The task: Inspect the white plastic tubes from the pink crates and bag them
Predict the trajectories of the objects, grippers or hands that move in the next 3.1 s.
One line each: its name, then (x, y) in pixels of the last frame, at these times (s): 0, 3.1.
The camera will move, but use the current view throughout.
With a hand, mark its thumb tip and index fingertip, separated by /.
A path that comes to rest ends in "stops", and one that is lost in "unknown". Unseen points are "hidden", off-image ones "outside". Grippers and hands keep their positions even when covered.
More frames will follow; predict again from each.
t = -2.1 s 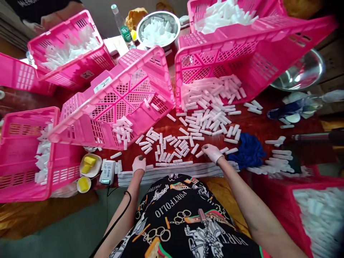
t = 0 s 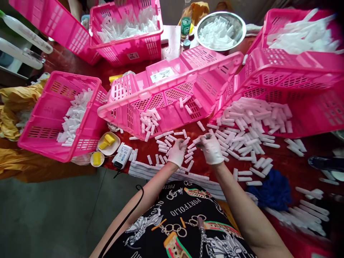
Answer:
white plastic tube: (185, 143) (200, 141)
left hand: (186, 144)/(185, 141) (194, 145)/(191, 145)

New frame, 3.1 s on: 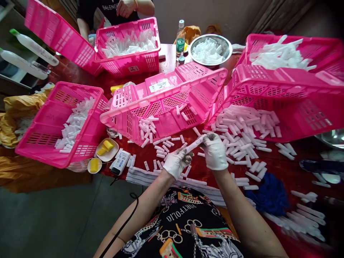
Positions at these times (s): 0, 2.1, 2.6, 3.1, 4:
white plastic tube: hidden (165, 138) (165, 138) (168, 138) (178, 148)
left hand: (189, 148)/(187, 148) (181, 144)/(191, 146) (163, 140)/(159, 139) (163, 144)/(163, 142) (179, 154)/(179, 152)

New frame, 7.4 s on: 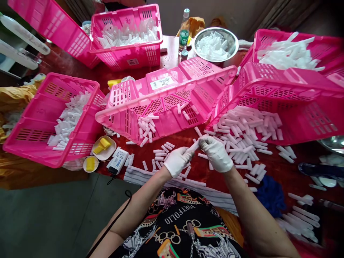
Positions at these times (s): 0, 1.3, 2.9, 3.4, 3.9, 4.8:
white plastic tube: (186, 115) (186, 115) (186, 115) (186, 115) (187, 116) (193, 153)
left hand: (195, 149)/(194, 155) (157, 135)/(155, 134) (193, 151)/(190, 158) (180, 120)/(183, 117) (189, 119)/(189, 117) (196, 151)/(193, 155)
right hand: (199, 140)/(198, 145) (190, 141)/(191, 141) (195, 141)/(197, 151) (232, 139)/(232, 143) (200, 147)/(199, 147) (199, 136)/(195, 139)

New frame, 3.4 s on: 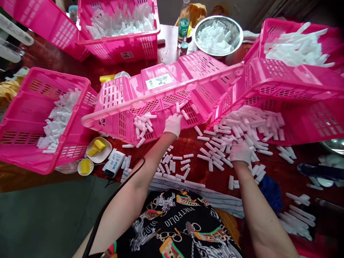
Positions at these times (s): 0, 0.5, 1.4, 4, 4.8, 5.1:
white plastic tube: (185, 115) (187, 116) (194, 159) hidden hidden hidden
white plastic tube: (178, 108) (178, 108) (178, 108) (190, 156) (196, 156) hidden
left hand: (179, 121)/(183, 117) (189, 119)/(189, 117) (197, 158)/(194, 161) (193, 157)/(191, 152) (193, 156)/(197, 167) (189, 133)/(189, 135)
right hand: (235, 141)/(233, 145) (201, 149)/(199, 149) (201, 141)/(196, 144) (194, 144)/(198, 148) (203, 147)/(200, 152) (222, 142)/(222, 144)

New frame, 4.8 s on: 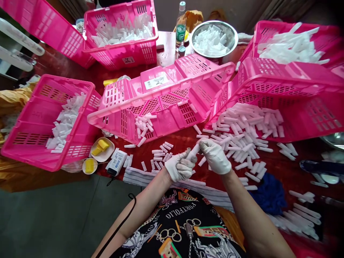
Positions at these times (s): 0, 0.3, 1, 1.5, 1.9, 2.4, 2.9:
white plastic tube: (193, 108) (193, 108) (196, 115) (196, 125) (196, 133) (195, 149) (196, 160)
left hand: (190, 150)/(193, 160) (187, 130)/(187, 133) (197, 115)/(193, 114) (187, 143)/(188, 140) (195, 138)/(195, 138) (198, 154)/(196, 145) (191, 162)/(191, 159)
right hand: (199, 142)/(196, 147) (218, 138)/(219, 140) (193, 172)/(189, 170) (187, 168)/(188, 168) (196, 162)/(194, 159) (216, 147)/(217, 148) (207, 155)/(206, 160)

